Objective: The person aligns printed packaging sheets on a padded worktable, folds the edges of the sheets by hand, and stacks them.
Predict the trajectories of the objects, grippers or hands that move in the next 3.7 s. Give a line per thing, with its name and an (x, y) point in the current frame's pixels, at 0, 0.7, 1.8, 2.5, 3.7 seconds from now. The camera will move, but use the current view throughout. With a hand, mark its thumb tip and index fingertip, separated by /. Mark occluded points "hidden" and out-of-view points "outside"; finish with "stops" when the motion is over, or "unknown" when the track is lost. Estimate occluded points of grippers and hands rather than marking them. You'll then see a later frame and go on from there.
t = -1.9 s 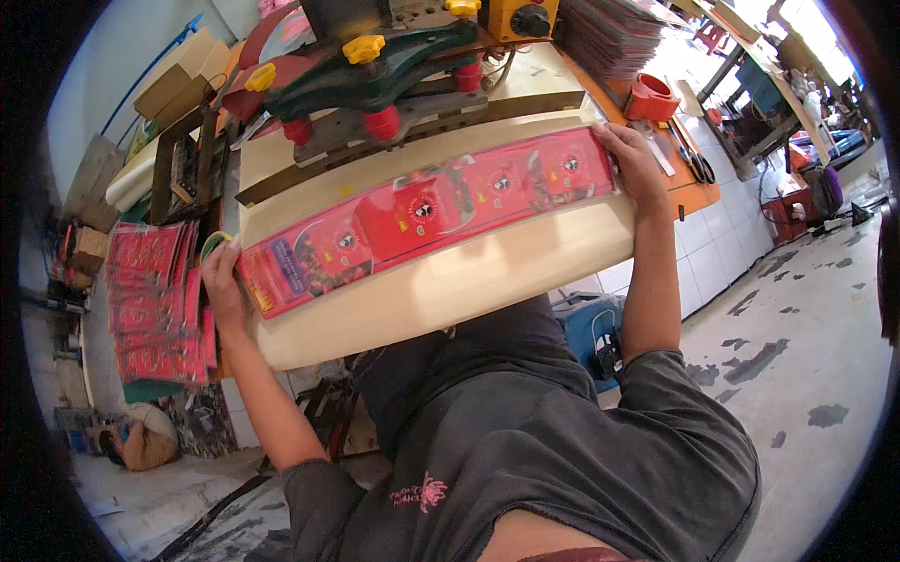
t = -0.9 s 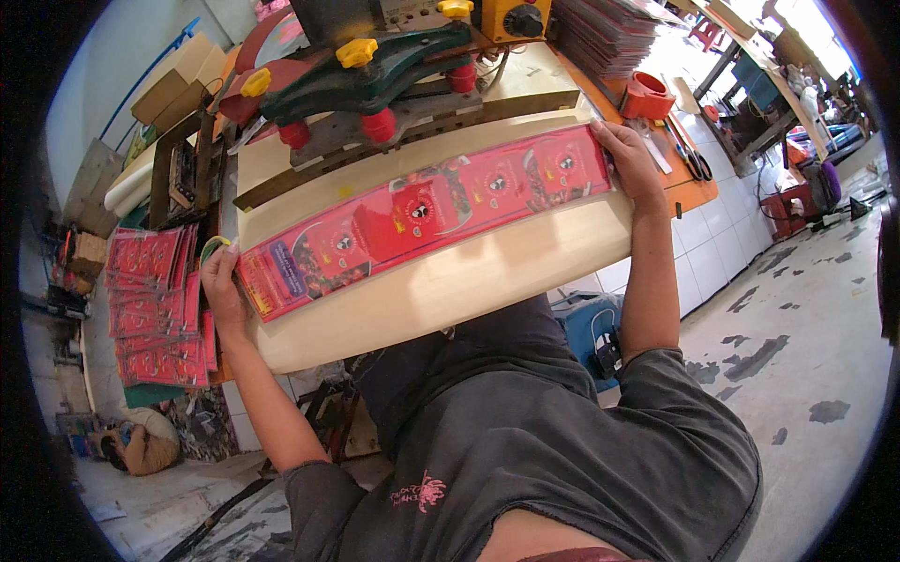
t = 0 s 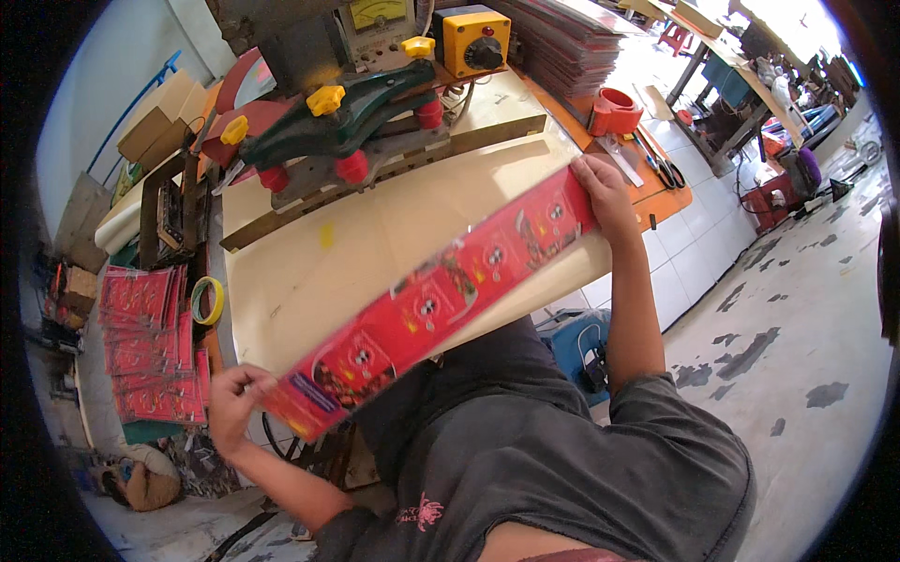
long red printed packaging sheet in clear plastic: (433, 302) (416, 393) (417, 395) (402, 412) (376, 460)
left hand: (266, 381)/(267, 380) (409, 323)/(406, 321) (399, 307)/(398, 312) (416, 335)/(407, 334) (446, 409)/(433, 400)
right hand: (576, 161)/(566, 177) (437, 280)/(446, 291) (426, 335)/(438, 330) (433, 361)/(438, 350) (466, 402)/(466, 389)

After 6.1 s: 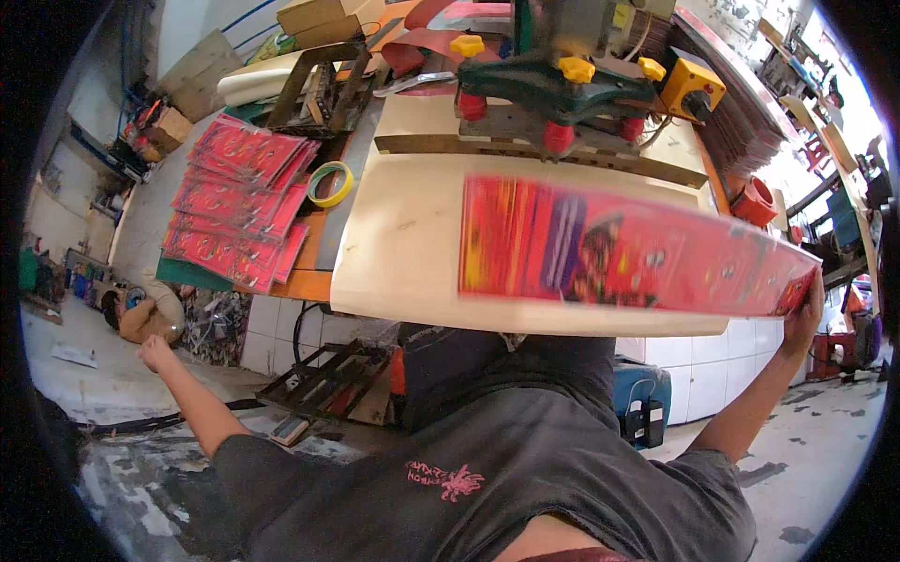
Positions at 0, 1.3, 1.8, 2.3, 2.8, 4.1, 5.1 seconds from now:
long red printed packaging sheet in clear plastic: (668, 261) (421, 177) (262, 36) outside (294, 33) (311, 23) (306, 32)
left hand: (139, 324)/(140, 321) (424, 244)/(415, 205) (234, 65)/(237, 64) (277, 71)/(282, 67) (294, 102)/(300, 98) (329, 141)/(336, 141) (331, 150)/(339, 149)
right hand: (811, 276)/(807, 257) (665, 227)/(649, 213) (599, 239)/(588, 236) (601, 238)/(589, 239) (603, 238)/(593, 240) stops

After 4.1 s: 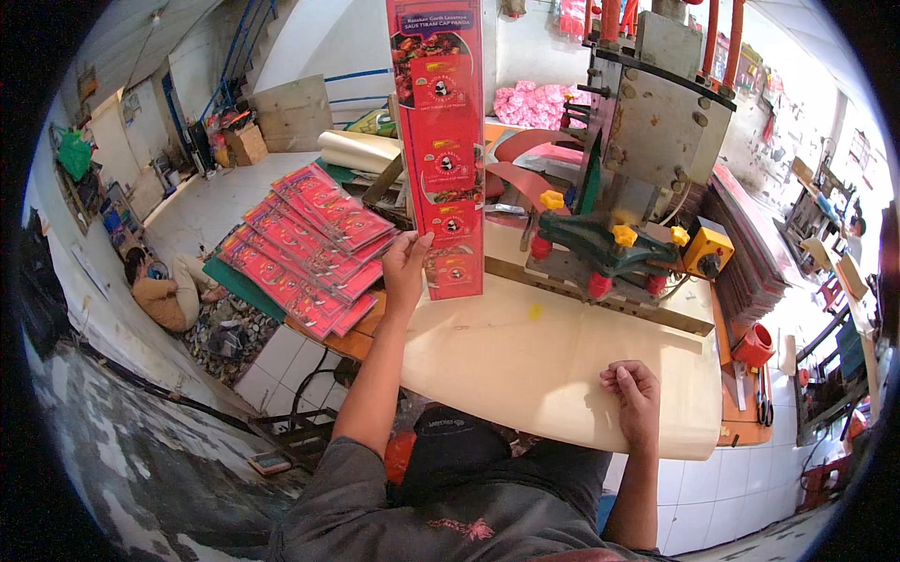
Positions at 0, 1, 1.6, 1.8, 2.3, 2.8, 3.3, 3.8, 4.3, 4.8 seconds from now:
long red printed packaging sheet in clear plastic: (443, 133) (436, 139) (434, 138) (434, 138) (433, 137) (435, 137) (430, 136) (427, 137) (417, 156) (361, 194)
left hand: (427, 236)/(431, 239) (426, 244)/(430, 246) (424, 245)/(429, 248) (425, 245)/(428, 249) (424, 244)/(428, 250) (422, 243)/(426, 249) (416, 243)/(417, 253) (418, 246)/(408, 263) (409, 260)/(406, 277) (344, 328)/(341, 319)

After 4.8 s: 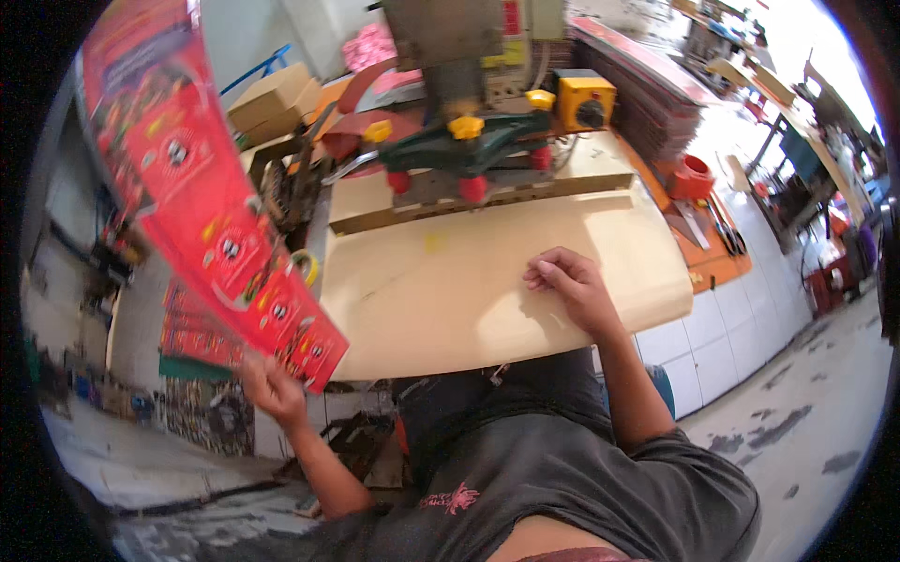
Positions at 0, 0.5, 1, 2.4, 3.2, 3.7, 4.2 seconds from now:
long red printed packaging sheet in clear plastic: (214, 232) (305, 202) (514, 217) (482, 295) (501, 280) (485, 300) (488, 248)
left hand: (265, 359)/(261, 351) (271, 371)/(265, 372) (310, 335)/(294, 333) (312, 288)/(308, 289) (331, 286)/(327, 276) (303, 302)/(296, 289) (331, 264)/(329, 249)
right hand: (544, 265)/(534, 267) (587, 249)/(572, 247) (662, 220)/(686, 150) (657, 219)/(648, 227) (649, 221)/(647, 223) (656, 266)/(650, 266) (627, 229)/(629, 220)

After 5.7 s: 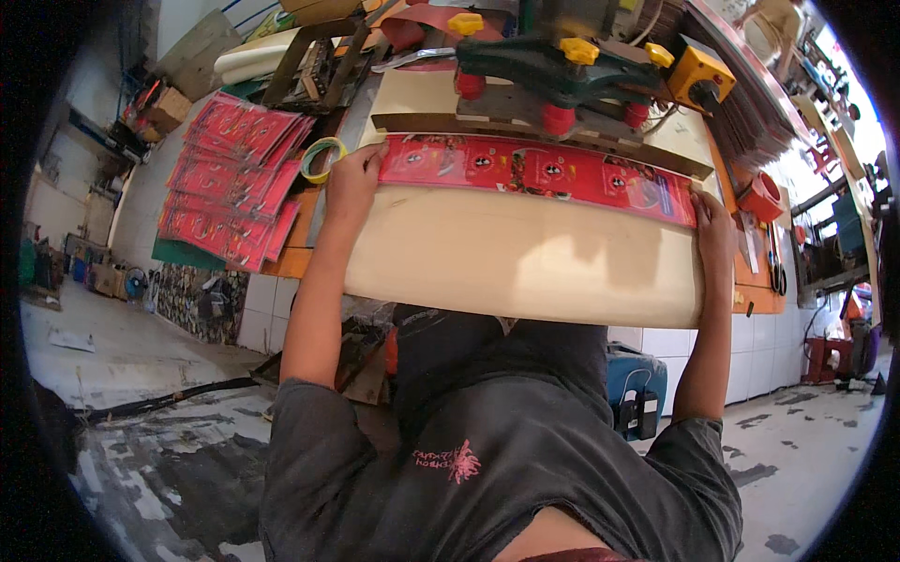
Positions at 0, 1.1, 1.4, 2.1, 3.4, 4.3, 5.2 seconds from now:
left hand: (383, 150)/(381, 143) (375, 148)/(374, 144) (374, 149)/(374, 144) (377, 171)/(376, 167) (375, 171)/(371, 166) (376, 170)/(370, 166) (386, 152)/(378, 145)
right hand: (696, 198)/(697, 191) (690, 198)/(690, 191) (692, 199)/(692, 191) (700, 220)/(697, 210) (699, 221)/(697, 213) unknown

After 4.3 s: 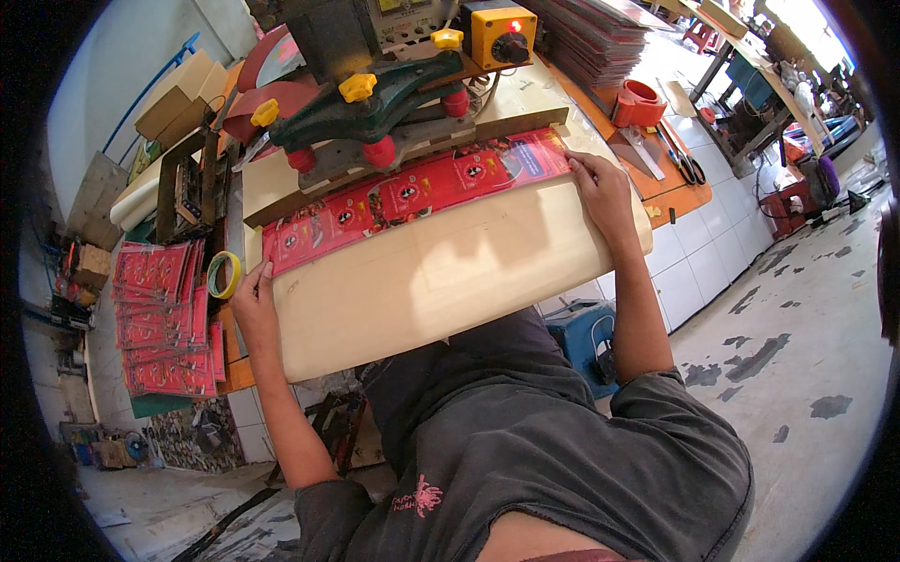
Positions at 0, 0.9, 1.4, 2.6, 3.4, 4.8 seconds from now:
long red printed packaging sheet in clear plastic: (412, 192) (411, 193) (412, 193) (414, 335) (415, 355) (422, 356)
left hand: (266, 266)/(263, 263) (269, 244)/(262, 239) (269, 244)/(262, 237) (235, 368)/(222, 358) (413, 258)/(410, 237) (403, 258)/(395, 248)

